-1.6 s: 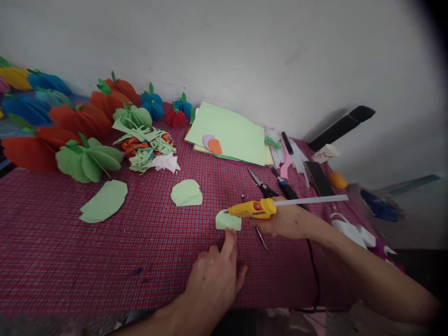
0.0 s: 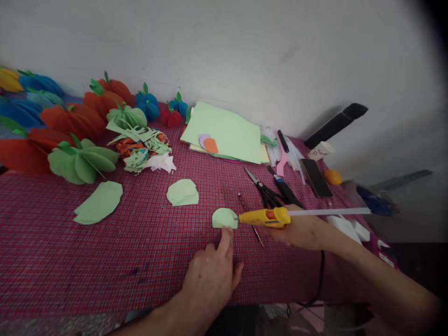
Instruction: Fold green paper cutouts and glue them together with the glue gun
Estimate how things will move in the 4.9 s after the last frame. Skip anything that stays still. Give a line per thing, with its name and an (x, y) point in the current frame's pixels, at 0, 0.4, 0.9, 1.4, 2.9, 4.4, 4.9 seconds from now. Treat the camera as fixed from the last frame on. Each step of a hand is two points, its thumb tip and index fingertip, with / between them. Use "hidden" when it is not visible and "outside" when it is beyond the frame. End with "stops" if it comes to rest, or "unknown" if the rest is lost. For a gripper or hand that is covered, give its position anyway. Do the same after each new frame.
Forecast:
yellow hot glue gun: (270, 217) (265, 212) (255, 207) (249, 214) (269, 218) (273, 222) (269, 216)
right hand: (266, 227)/(266, 233) (260, 220)/(260, 223) (250, 217)/(247, 218) (249, 226)/(248, 231) (266, 229)/(268, 235) (269, 234)/(271, 241) unknown

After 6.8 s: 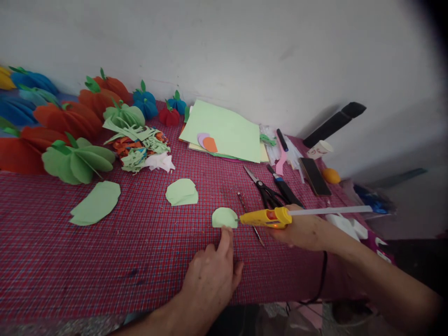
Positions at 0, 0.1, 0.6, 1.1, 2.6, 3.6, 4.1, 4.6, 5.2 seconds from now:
yellow hot glue gun: (271, 217) (272, 220) (271, 216) hidden (247, 212) (301, 195) (298, 209) (289, 211) (300, 218)
left hand: (234, 260)/(229, 233) (234, 260)/(229, 233) (234, 261)/(229, 233) (235, 261)/(230, 233) (234, 262)/(229, 235) (231, 258)/(229, 234) (195, 227)/(193, 212) (180, 196)/(176, 189) (177, 185)/(174, 191)

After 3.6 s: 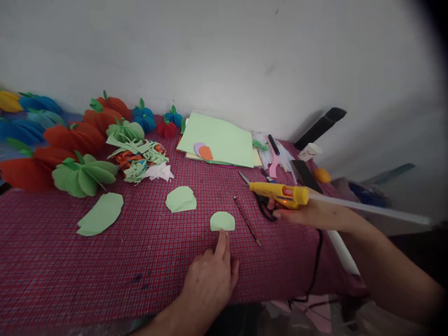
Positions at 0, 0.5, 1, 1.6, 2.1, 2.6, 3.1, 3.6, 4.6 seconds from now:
yellow hot glue gun: (287, 195) (288, 208) (282, 211) (287, 215) stops
folded green paper cutout: hidden hidden hidden (182, 199) (221, 198) (230, 209) (227, 217) (224, 221) (224, 221)
left hand: (230, 260)/(227, 237) (194, 231)/(192, 217) (180, 202)/(175, 196) (176, 193)/(174, 198) (194, 196)/(199, 181) (220, 211)/(220, 211) (209, 212)/(213, 205) (212, 219)/(214, 221) (214, 230)/(219, 222)
right hand: (275, 215)/(272, 209) (294, 222)/(288, 207) (293, 227)/(287, 205) (200, 199)/(196, 199) (226, 204)/(227, 193) (239, 213)/(236, 213) (235, 210)/(234, 214) (231, 213)/(230, 217) (229, 213)/(228, 215)

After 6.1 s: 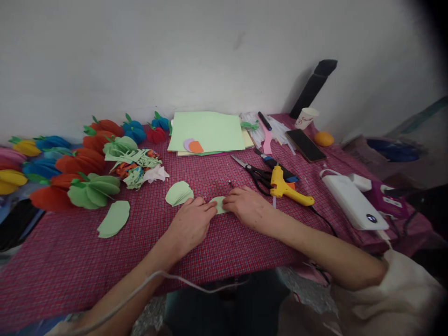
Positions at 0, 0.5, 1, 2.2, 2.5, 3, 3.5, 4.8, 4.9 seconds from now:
red pencil: (232, 186) (237, 193) (227, 206) (225, 212) (227, 208) (272, 164) (251, 169) (218, 198) (219, 201)
left hand: (211, 217)/(215, 216) (213, 221)/(219, 211) (220, 229)/(223, 217) (214, 241)/(216, 225) (203, 222)/(208, 218) (220, 233)/(226, 221) (238, 241)/(227, 219) stops
right hand: (228, 208)/(225, 213) (243, 200)/(245, 197) (233, 212)/(227, 204) (230, 218)/(224, 214) (230, 214)/(224, 212) (267, 174)/(263, 168) (256, 171)/(249, 169) (226, 190)/(220, 193) (228, 193)/(222, 196)

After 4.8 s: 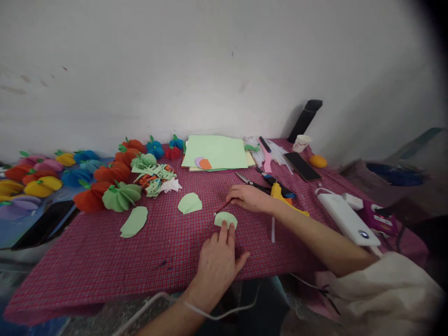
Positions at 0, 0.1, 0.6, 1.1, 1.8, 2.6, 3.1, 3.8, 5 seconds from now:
folded green paper cutout: (225, 220) (226, 220) (226, 220) (224, 220) (227, 211) (214, 208) (219, 216) (192, 189) (192, 186)
folded green paper cutout: (225, 219) (226, 219) (226, 219) (224, 219) (227, 211) (214, 208) (219, 216) (192, 189) (192, 186)
red pencil: (225, 205) (226, 208) (224, 196) (236, 196) stops
left hand: (244, 251)/(231, 226) (243, 249)/(229, 226) (241, 248)/(229, 227) (217, 229)/(221, 222) (223, 217)/(221, 220) (208, 208)/(209, 211) (220, 211)/(222, 213) (186, 187)/(187, 189) (189, 188)/(188, 189)
right hand: (231, 201)/(226, 204) (233, 203)/(228, 206) (231, 197)/(226, 197) (235, 232)/(237, 229) (234, 214)/(235, 215) (229, 209)/(226, 201) (224, 206)/(222, 209) (180, 254)/(193, 223) (188, 261)/(195, 233)

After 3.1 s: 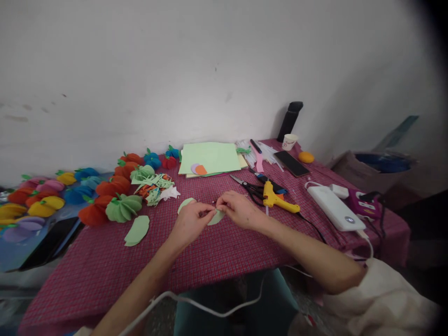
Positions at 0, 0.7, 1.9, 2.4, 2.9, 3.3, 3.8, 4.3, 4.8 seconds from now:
folded green paper cutout: (216, 217) (188, 194) (189, 191) (194, 192) (189, 188) (191, 187) (202, 190) (215, 207) (217, 205)
folded green paper cutout: (216, 217) (188, 194) (189, 191) (194, 192) (189, 188) (191, 187) (202, 190) (215, 207) (217, 205)
left hand: (215, 212)/(218, 213) (183, 193)/(184, 194) (185, 193)/(184, 194) (192, 195)/(190, 196) (187, 191)/(185, 192) (190, 191)/(188, 190) (201, 195)/(201, 195) (214, 217)/(218, 210) (218, 217)/(222, 210)
right hand: (219, 206)/(218, 209) (182, 255)/(193, 226) (190, 260)/(194, 234) (184, 268)/(184, 242) (217, 231)/(224, 212) (205, 255)/(207, 232) (211, 244)/(211, 221) (231, 215)/(231, 204) (230, 211)/(230, 219)

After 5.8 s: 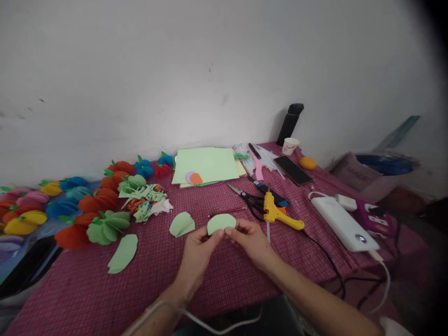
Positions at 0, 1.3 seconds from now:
folded green paper cutout: (221, 224) (214, 252)
folded green paper cutout: (221, 224) (214, 250)
left hand: (224, 230)/(225, 225) (214, 253)/(215, 252)
right hand: (226, 229)/(227, 236) (226, 253)/(224, 251)

